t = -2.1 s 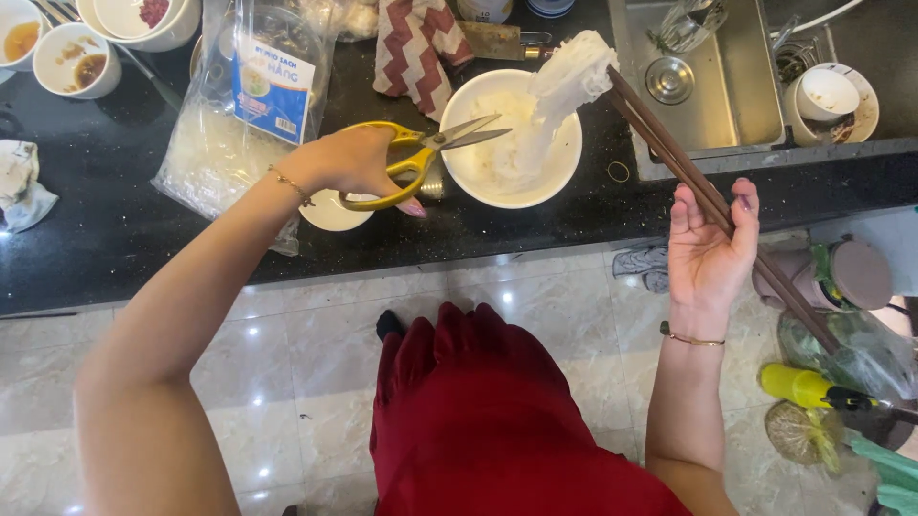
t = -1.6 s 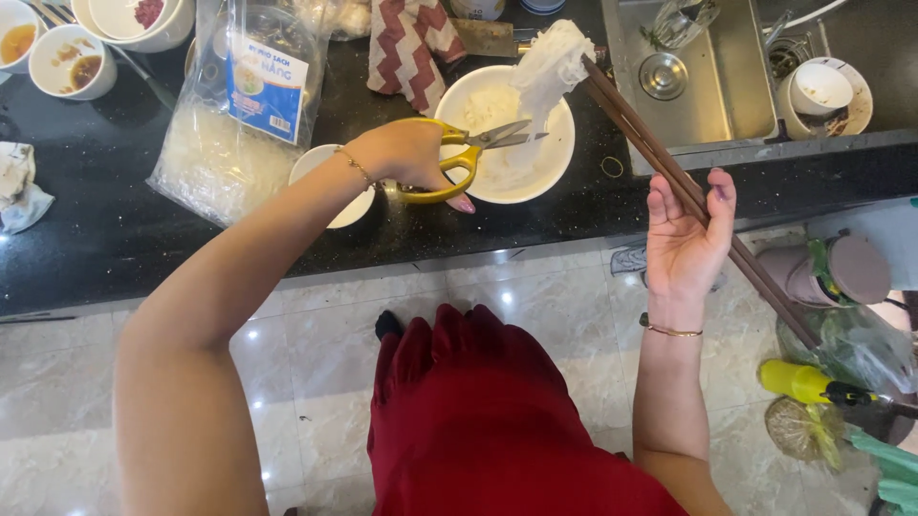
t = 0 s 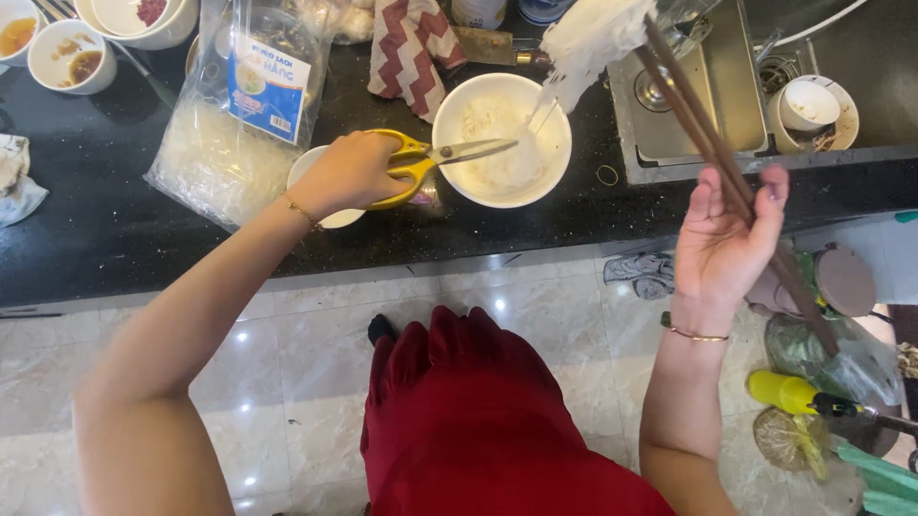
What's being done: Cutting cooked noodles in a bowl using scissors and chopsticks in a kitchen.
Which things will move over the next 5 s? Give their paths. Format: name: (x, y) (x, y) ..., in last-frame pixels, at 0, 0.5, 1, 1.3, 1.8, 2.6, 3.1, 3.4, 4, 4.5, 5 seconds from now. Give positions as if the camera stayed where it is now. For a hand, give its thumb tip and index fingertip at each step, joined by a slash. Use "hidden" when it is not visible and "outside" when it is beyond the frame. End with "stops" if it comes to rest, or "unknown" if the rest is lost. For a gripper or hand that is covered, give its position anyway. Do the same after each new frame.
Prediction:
yellow-handled scissors: (426, 159) (350, 161) (232, 182) (161, 203) (178, 218) (96, 214) (97, 189) (102, 186) (76, 198) stops
long wooden chopstick: (732, 198) (667, 198) (598, 197) (555, 197) (438, 280) (393, 274) (382, 299) (383, 304) (391, 318) (51, 237) (44, 252)
long wooden chopstick: (742, 186) (675, 188) (605, 189) (561, 190) (458, 275) (396, 262) (399, 307) (402, 312) (393, 318) (503, 296) (492, 304)
clump of cooked white noodles: (594, 37) (508, 56) (424, 75) (374, 86) (315, 184) (315, 184) (315, 184) (315, 184) (315, 184) (317, 193) (315, 196)
left hand: (414, 182)/(398, 160) (359, 199)/(330, 172) (253, 217)/(214, 213) (205, 242)/(178, 228) (195, 252)/(169, 244) (129, 235)/(89, 234) (126, 213)/(84, 210) (122, 213)/(88, 202) (339, 256)/(332, 235) (202, 208)/(200, 199) (192, 211)/(188, 211)
right hand: (776, 190)/(774, 171) outside (815, 78)/(801, 70) (580, 175)/(569, 168) (413, 248)/(404, 234) (335, 225)/(341, 210) (346, 271)/(338, 239) (344, 282)/(338, 248) (337, 288)/(328, 248) (479, 238)/(468, 252) (505, 277)/(496, 284)

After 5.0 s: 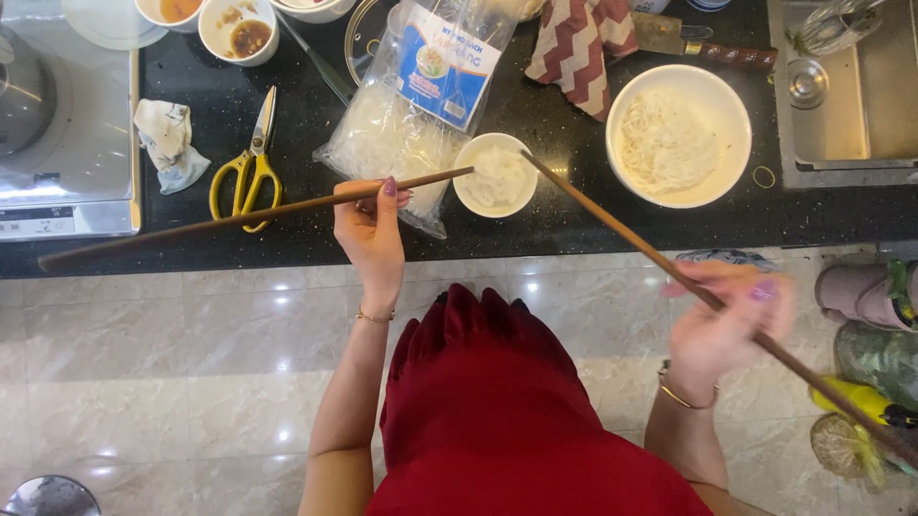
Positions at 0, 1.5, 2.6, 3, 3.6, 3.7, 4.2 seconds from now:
long wooden chopstick: (258, 216) (365, 263) (348, 298) (602, 258) outside outside outside
long wooden chopstick: (721, 307) (618, 301) (725, 312) (798, 243) outside outside outside
large white bowl of noodles: (677, 136) (677, 136) (677, 136) (677, 136) (677, 136) (677, 136) (664, 174)
left hand: (389, 186)/(383, 185) (423, 215)/(417, 221) (411, 236)/(402, 234) (648, 203)/(648, 190) (614, 200)/(580, 192) (612, 193)/(572, 180) (612, 216)/(590, 174)
right hand: (753, 283)/(718, 287) (619, 282)/(605, 279) (758, 306)/(726, 273) (737, 273)/(770, 240) outside outside outside

